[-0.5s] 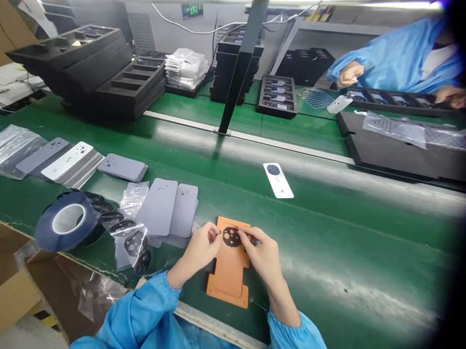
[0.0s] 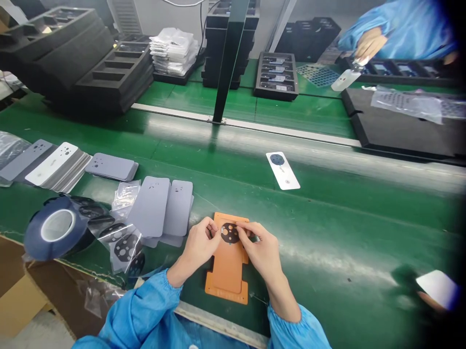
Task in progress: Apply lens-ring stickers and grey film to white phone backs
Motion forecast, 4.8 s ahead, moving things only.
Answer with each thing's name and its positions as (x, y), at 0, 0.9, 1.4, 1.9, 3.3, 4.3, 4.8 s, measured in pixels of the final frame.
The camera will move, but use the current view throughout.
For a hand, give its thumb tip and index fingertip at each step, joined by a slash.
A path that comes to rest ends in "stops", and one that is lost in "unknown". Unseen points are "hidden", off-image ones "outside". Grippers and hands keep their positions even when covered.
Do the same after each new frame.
grey film sheet with camera holes: (179, 207) (179, 207) (179, 207) (179, 207) (179, 207) (179, 214) (203, 230)
left hand: (218, 232)/(215, 234) (219, 233)/(215, 235) (219, 233)/(215, 235) (219, 233)/(215, 235) (218, 234)/(215, 235) (179, 246)/(188, 227) unknown

